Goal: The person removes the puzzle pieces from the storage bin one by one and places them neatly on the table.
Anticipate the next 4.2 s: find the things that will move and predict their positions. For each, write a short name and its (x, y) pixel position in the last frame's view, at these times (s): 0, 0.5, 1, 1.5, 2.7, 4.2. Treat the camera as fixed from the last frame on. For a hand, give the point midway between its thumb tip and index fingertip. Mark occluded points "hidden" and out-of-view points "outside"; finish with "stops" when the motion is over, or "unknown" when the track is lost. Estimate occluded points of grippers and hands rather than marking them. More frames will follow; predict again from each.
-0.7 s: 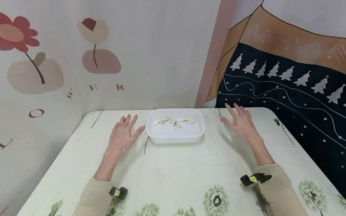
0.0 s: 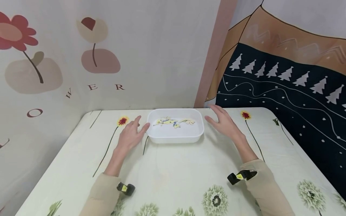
small yellow-green puzzle piece: (177, 127) (177, 127) (177, 127) (177, 127) (175, 130) (198, 111)
left hand: (139, 120) (143, 120) (143, 123) (143, 126) stops
right hand: (203, 111) (190, 112) (180, 117) (173, 124) (173, 131) (197, 111)

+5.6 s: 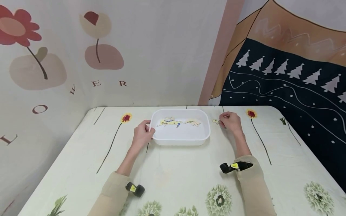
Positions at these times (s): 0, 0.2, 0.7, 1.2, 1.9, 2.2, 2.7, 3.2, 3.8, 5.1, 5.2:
long purple puzzle piece: (187, 122) (187, 122) (187, 122) (187, 122) (187, 122) (187, 123) (187, 121) (189, 113) (202, 107) (223, 119) (223, 120)
right hand: (216, 117) (215, 113) (204, 108) (190, 114) (184, 119) (184, 122) (184, 122) (185, 117) (199, 112) (222, 121) (222, 122)

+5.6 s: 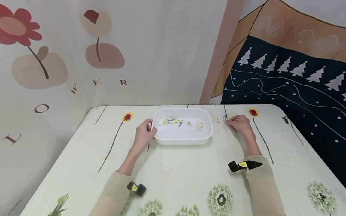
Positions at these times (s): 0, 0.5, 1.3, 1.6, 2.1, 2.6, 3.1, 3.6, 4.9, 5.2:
red and blue puzzle piece: (199, 127) (199, 127) (199, 127) (199, 127) (199, 127) (199, 127) hidden hidden (192, 118) (196, 116)
right hand: (224, 123) (225, 122) (226, 115) (223, 111) (213, 108) (198, 112) (189, 119) (186, 122) (188, 114) (193, 112)

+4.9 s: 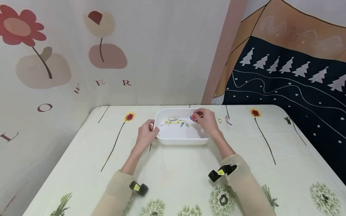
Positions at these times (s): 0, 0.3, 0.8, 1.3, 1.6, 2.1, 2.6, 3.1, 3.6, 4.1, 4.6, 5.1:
red and blue puzzle piece: (194, 118) (198, 116) (206, 114) (216, 111) (224, 111) (233, 113) (236, 119) stops
right hand: (189, 114) (195, 112) (203, 111) (214, 110) (222, 109) (232, 112) (235, 119) (236, 121) (239, 121) (236, 114) (228, 111) (219, 109)

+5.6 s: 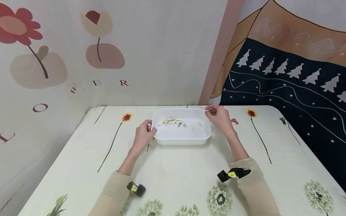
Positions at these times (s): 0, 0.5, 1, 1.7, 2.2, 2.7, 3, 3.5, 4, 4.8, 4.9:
tiny pale pink puzzle piece: (192, 129) (192, 129) (192, 129) (190, 127) (188, 124) (192, 120) (195, 119) (206, 116) (217, 116) (238, 116) (239, 117)
right hand: (202, 111) (188, 119) (187, 125) (185, 127) (183, 123) (187, 120) (191, 118) (202, 115) (213, 113) (234, 115) (236, 116)

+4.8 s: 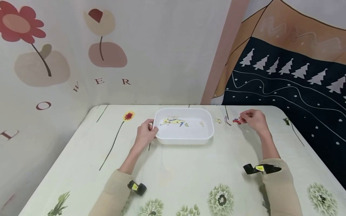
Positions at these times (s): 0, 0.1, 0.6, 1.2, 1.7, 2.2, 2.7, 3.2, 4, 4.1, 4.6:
tiny pale pink puzzle piece: (241, 116) (241, 118) (244, 123) stops
right hand: (237, 115) (239, 116) (243, 122) (243, 122) (241, 118) (233, 114) (222, 113) (207, 116) (191, 120) (191, 120) (189, 123)

